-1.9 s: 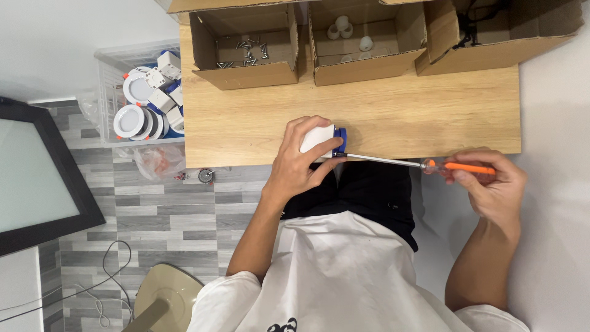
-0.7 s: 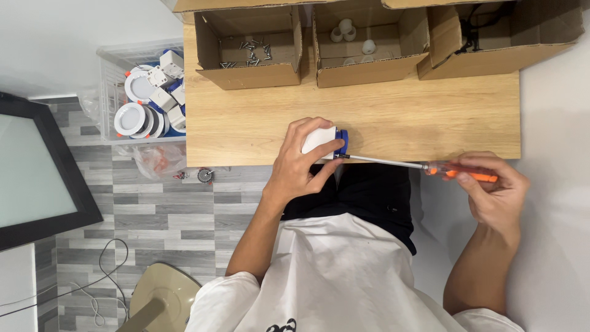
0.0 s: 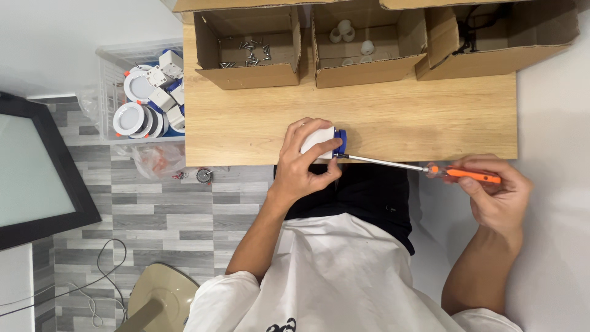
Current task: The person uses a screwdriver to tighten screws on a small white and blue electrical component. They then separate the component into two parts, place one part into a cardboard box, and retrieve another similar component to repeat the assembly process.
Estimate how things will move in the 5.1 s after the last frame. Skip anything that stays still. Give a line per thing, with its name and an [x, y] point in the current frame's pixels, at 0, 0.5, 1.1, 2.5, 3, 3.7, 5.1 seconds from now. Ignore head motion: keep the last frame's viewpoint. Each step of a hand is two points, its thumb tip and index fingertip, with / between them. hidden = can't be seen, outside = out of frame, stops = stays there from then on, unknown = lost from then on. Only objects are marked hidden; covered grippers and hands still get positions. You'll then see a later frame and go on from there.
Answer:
orange-handled screwdriver: [429, 170] [432, 172] [436, 183] [444, 161] [434, 164] [425, 168] [416, 170]
left hand: [332, 153]/[339, 143] [333, 152]/[338, 144] [337, 160]/[339, 162] [346, 161]/[332, 127] [340, 158]/[334, 147] [338, 154]/[341, 146] [337, 155]/[341, 147]
right hand: [462, 179]/[468, 167] [466, 178]/[467, 171] [475, 201]/[489, 200] [497, 176]/[499, 165] [486, 176]/[487, 169] [471, 176]/[473, 169] [449, 179]/[451, 168]

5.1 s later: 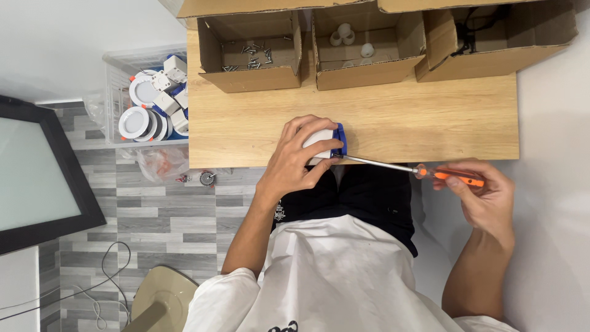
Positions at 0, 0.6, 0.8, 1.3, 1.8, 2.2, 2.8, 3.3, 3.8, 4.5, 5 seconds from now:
right hand: [449, 179]/[451, 168] [459, 164]/[440, 168] [449, 172]/[445, 169] [447, 178]/[445, 164] [446, 184]/[459, 170] [452, 171]/[454, 164] [449, 174]/[451, 166] [452, 166]/[447, 164] [449, 172]/[447, 164] [454, 169]/[450, 167] [452, 166]/[447, 163]

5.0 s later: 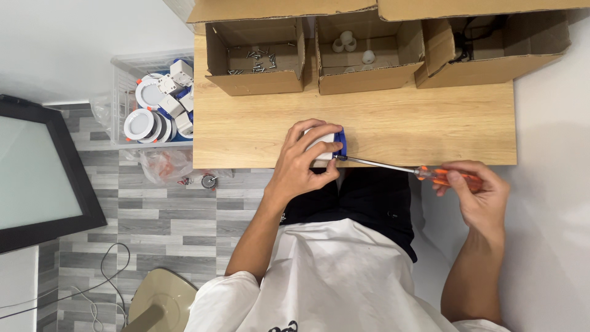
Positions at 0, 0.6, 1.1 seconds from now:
orange-handled screwdriver: [418, 172] [427, 172] [434, 171]
left hand: [331, 156]/[339, 148] [338, 154]/[339, 151] [326, 145]/[325, 143]
right hand: [450, 172]/[446, 169] [455, 187]/[465, 182] [464, 187]/[475, 183]

